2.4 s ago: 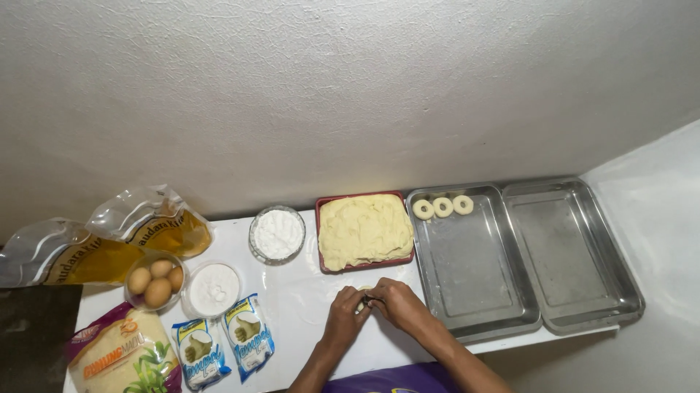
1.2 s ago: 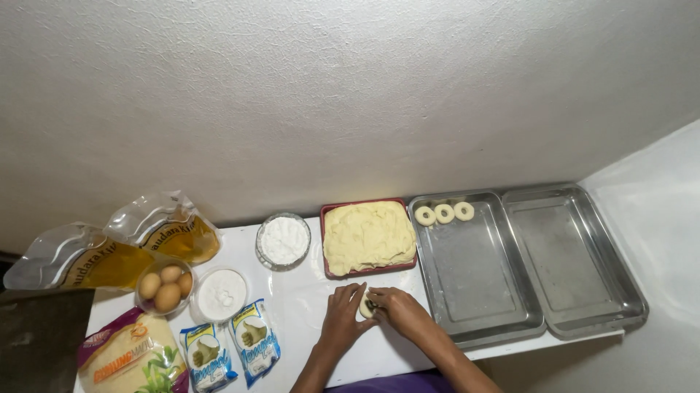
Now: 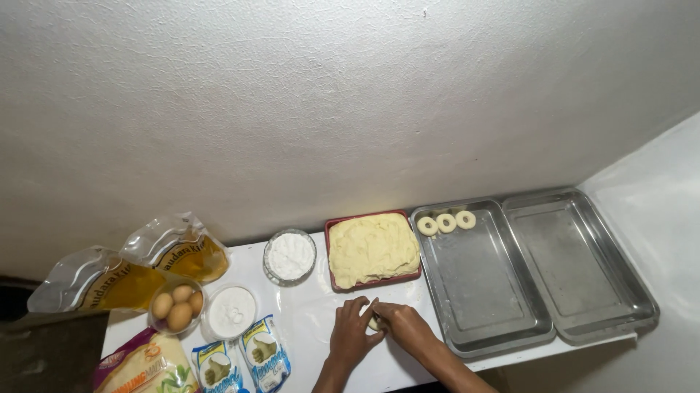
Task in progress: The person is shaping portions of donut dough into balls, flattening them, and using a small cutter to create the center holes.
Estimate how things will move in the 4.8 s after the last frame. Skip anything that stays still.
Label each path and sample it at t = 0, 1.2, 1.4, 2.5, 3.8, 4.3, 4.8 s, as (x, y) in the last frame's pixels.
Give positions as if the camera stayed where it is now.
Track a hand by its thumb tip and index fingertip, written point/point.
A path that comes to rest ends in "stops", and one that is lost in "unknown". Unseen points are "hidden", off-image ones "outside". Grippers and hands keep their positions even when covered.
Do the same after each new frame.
small black cylindrical cutter: (378, 318) (378, 316) (380, 308) (385, 307) (404, 295) (390, 294) (366, 307)
left hand: (382, 336)/(375, 300) (378, 329)/(376, 299) (381, 327)/(376, 299) (375, 320)/(373, 317) (354, 280)/(351, 271) (355, 269)/(361, 250) (362, 323)/(361, 303)
right hand: (382, 320)/(376, 312) (378, 323)/(379, 310) (381, 309)/(383, 301) (389, 297)/(389, 304) (403, 304)/(412, 296) (392, 303)/(397, 292) (371, 315)/(370, 300)

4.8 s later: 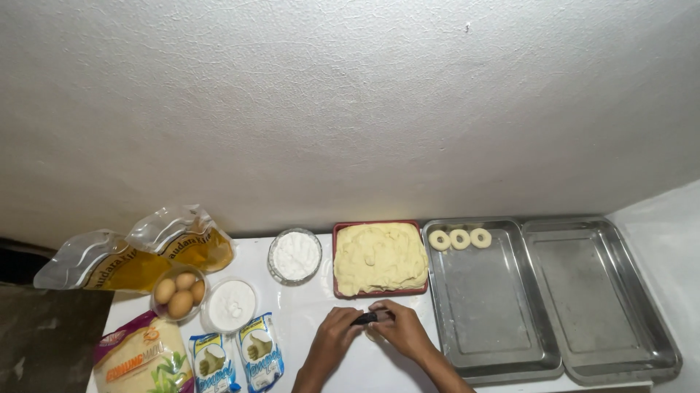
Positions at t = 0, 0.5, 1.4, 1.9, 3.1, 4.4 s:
pale donut dough ring: (375, 328) (374, 328) (376, 323) (377, 325) (393, 305) (376, 325)
small black cylindrical cutter: (366, 318) (307, 305) (318, 324) stops
left hand: (362, 334)/(362, 313) (309, 311)/(301, 301) (351, 332)/(359, 319) (357, 335)/(366, 320) (352, 329)/(356, 318) (354, 336)/(365, 315)
right hand: (372, 326)/(372, 310) (371, 348)/(377, 330) (372, 340)/(379, 326) (375, 343)/(378, 327) (387, 314)/(395, 300) (377, 343)/(378, 329)

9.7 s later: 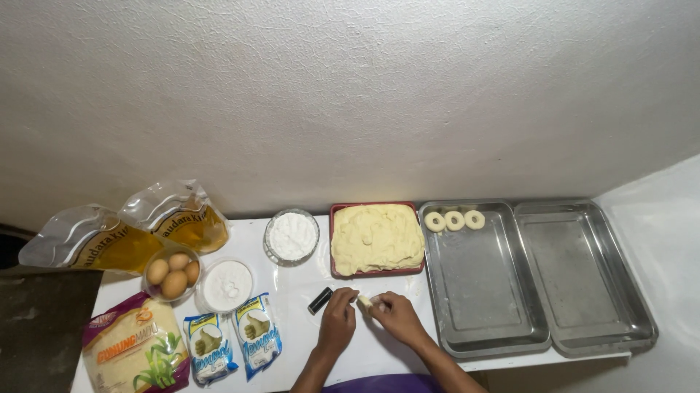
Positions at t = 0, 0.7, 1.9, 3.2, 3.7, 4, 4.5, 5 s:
left hand: (349, 305)/(356, 294) (369, 316)/(364, 290) (373, 317)/(364, 290) (368, 314)/(363, 291) (366, 317)/(362, 288) (371, 318)/(375, 286) (364, 313)/(366, 293) (357, 298)/(358, 277)
right hand: (372, 309)/(373, 303) (369, 314)/(381, 285) (368, 321)/(379, 283) (381, 320)/(387, 292) (384, 311)/(382, 290) (383, 311)/(383, 292) (366, 321)/(384, 288) (355, 327)/(360, 293)

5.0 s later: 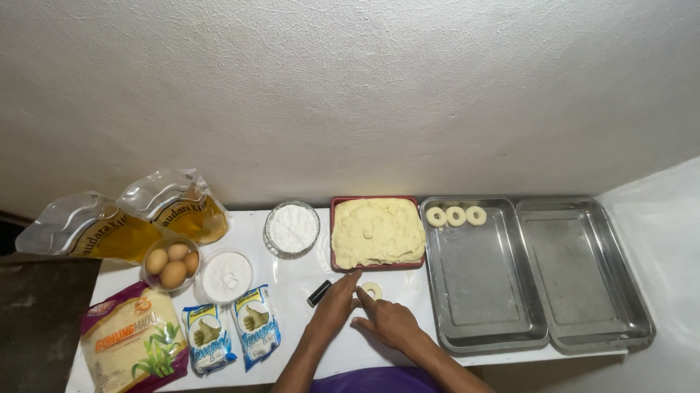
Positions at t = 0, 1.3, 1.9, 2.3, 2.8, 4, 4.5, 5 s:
left hand: (357, 291)/(358, 271) (369, 314)/(369, 282) (357, 303)/(366, 284) (363, 310)/(366, 286) (353, 304)/(365, 290) (352, 308)/(365, 294) stops
right hand: (354, 321)/(360, 287) (368, 319)/(373, 298) (365, 313)/(374, 305) (370, 311)/(374, 307) (369, 312)/(379, 304) (370, 313)/(376, 301) stops

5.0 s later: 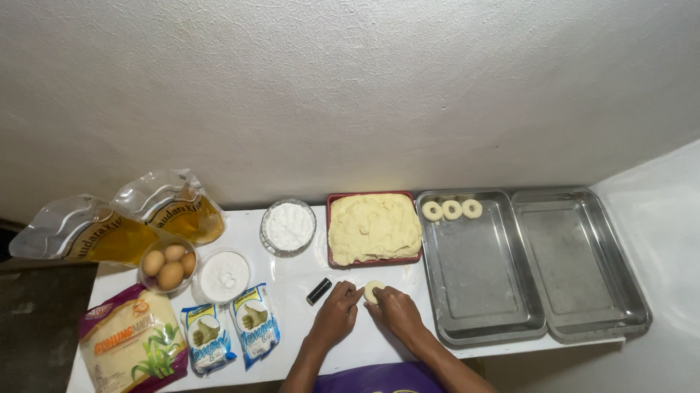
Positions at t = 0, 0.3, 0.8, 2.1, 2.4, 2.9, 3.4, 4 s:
left hand: (354, 307)/(365, 290) (363, 309)/(366, 286) (365, 309)/(364, 285) (364, 308)/(364, 284) (365, 304)/(362, 281) (377, 311)/(372, 279) (371, 306)/(369, 272) (378, 309)/(369, 278)
right hand: (368, 304)/(373, 293) (370, 301)/(374, 291) (372, 305)/(377, 297) (369, 302)/(374, 292) (383, 303)/(386, 287) (378, 325)/(393, 285) (366, 321)/(373, 279) (378, 322)/(389, 277)

